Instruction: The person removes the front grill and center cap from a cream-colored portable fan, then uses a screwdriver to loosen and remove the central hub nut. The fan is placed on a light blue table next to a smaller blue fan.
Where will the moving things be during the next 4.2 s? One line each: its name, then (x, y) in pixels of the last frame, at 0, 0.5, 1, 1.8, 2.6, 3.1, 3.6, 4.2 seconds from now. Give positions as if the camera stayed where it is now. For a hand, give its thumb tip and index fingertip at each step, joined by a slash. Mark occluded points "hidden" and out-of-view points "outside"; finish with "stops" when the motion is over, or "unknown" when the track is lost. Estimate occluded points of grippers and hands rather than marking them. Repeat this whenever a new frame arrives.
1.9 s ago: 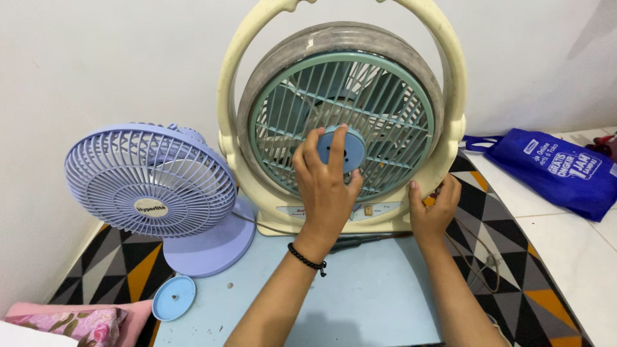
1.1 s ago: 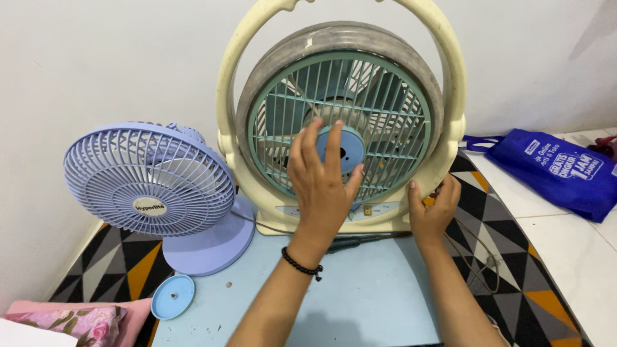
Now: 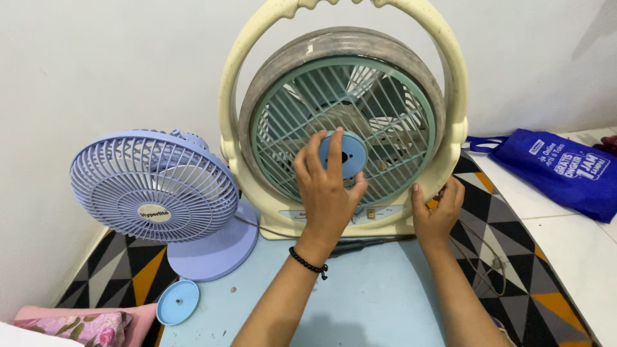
left hand: (358, 176)/(341, 133) (362, 174)/(334, 135) (370, 182)/(342, 137) (335, 177)/(356, 137) (355, 179)/(340, 138) (362, 185)/(338, 142) (337, 175)/(364, 143) (357, 185)/(341, 140)

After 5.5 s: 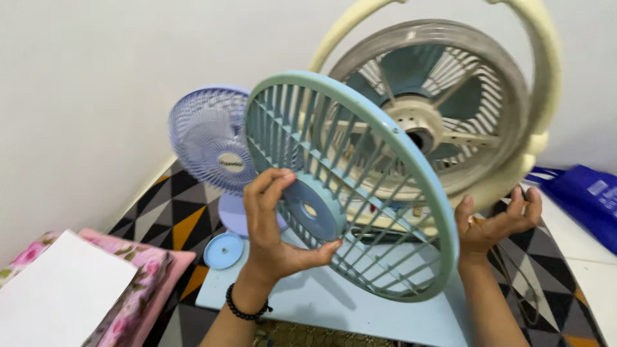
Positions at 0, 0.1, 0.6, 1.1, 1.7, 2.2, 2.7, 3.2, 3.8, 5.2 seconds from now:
round blue-green fan grill: (339, 191) (305, 193) (124, 235) (133, 247) (120, 258) (121, 251) (75, 275) (73, 267) (53, 280) (58, 277)
small round blue center cap: (224, 251) (224, 251) (224, 251) (224, 251) (224, 251) (224, 251) (224, 251) (224, 251) (224, 251) (165, 248)
left hand: (337, 239)/(290, 177) (310, 239)/(256, 184) (146, 255)/(89, 251) (150, 261)/(104, 266) (36, 332)/(78, 280) (98, 313)/(107, 296) (76, 320)/(77, 313) (100, 305)/(64, 335) (83, 313)/(55, 327) (159, 260)/(151, 256)
right hand: (471, 196)/(515, 190) (451, 201)/(485, 189) (318, 226)/(317, 211) (213, 280)/(208, 247) (209, 259)/(188, 251) (220, 254)/(211, 228) (225, 273)/(219, 254) (228, 269)/(228, 259) (229, 270)/(228, 259) (234, 266)/(226, 246)

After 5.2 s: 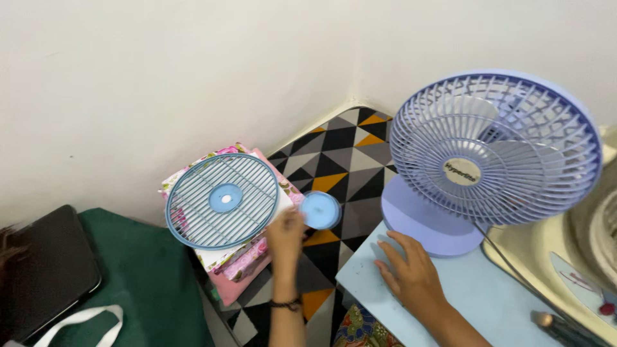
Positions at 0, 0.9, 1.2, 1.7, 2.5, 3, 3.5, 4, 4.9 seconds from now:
small round blue center cap: (319, 210) (228, 195) (228, 197) (228, 197) hidden hidden hidden hidden hidden
dark green screwdriver: (573, 334) (573, 334) (573, 334) (573, 334) (573, 334) (573, 334) outside (581, 333) (590, 337)
left hand: (302, 215)/(296, 206) (226, 203)/(215, 201) (269, 206)/(264, 202) (364, 205)/(365, 198) (558, 270)/(563, 262) (593, 324)/(590, 313) (538, 342)/(556, 327) (535, 346)/(541, 317) (532, 320)/(534, 310)
right hand: (379, 265)/(381, 242) (379, 263)/(380, 242) (381, 261)/(382, 241) (412, 268)/(411, 254) outside outside outside outside outside

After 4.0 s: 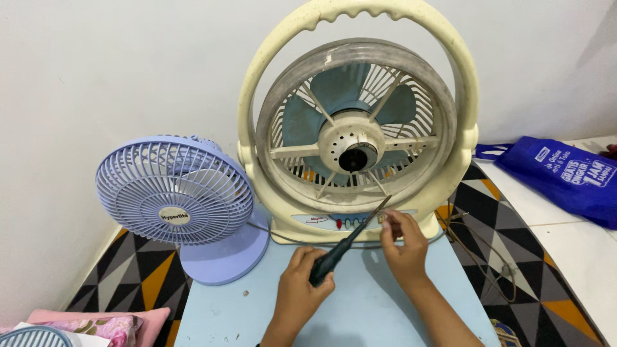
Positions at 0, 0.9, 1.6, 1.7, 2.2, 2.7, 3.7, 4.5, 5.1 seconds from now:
dark green screwdriver: (345, 245) (346, 245) (363, 229) (373, 247) (374, 255) (388, 269) (391, 260) (383, 255) (377, 251)
left hand: (331, 275)/(323, 253) (318, 260)/(323, 251) (306, 227)/(338, 228) (315, 227)/(345, 232) (369, 255)/(379, 248) (393, 277)/(392, 254) (346, 227)/(342, 208) (351, 219)/(347, 208) (389, 280)/(387, 276)
right hand: (385, 223)/(385, 210) (369, 231)/(365, 219) (386, 224)/(384, 214) (390, 223)/(388, 211) (385, 216)/(385, 206) (376, 205)/(364, 202) (369, 197)/(358, 199) (365, 197)/(357, 199) (359, 196)/(358, 207)

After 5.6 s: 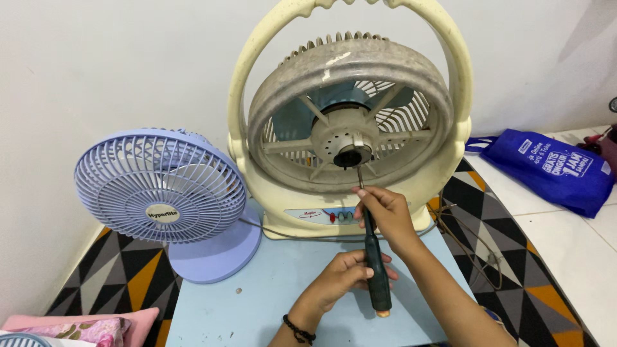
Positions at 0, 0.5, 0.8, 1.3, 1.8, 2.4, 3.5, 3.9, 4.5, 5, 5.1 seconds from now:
left hand: (372, 271)/(389, 260) (390, 274)/(388, 275) (380, 271)/(397, 268) (395, 282)/(372, 279) (378, 277)/(390, 261) (393, 287)/(380, 282) (387, 270)/(374, 265) (385, 265)/(382, 260) (379, 260)/(392, 252) (392, 273)/(392, 268) (392, 272)/(394, 265)
right hand: (362, 193)/(352, 192) (362, 192)/(355, 193) (359, 193)/(355, 197) (360, 194)/(357, 196) (361, 196)/(357, 203) (365, 200)/(358, 207) (362, 199)/(359, 201) (362, 198)/(361, 199) (367, 198)/(358, 199) (364, 198)/(363, 201) (363, 198)/(363, 201)

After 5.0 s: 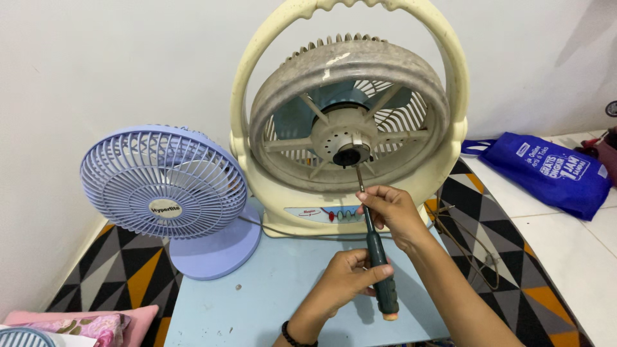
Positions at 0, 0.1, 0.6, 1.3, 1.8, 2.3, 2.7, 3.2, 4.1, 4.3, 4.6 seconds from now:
left hand: (388, 268)/(388, 264) (388, 267)/(390, 261) (377, 264)/(387, 247) (385, 269)/(387, 261) (384, 265)/(387, 262) (385, 268)/(390, 259) (378, 261)/(391, 255) (374, 262)/(388, 257) (373, 257)/(384, 256) (372, 254)/(385, 253) (374, 252)/(383, 257)

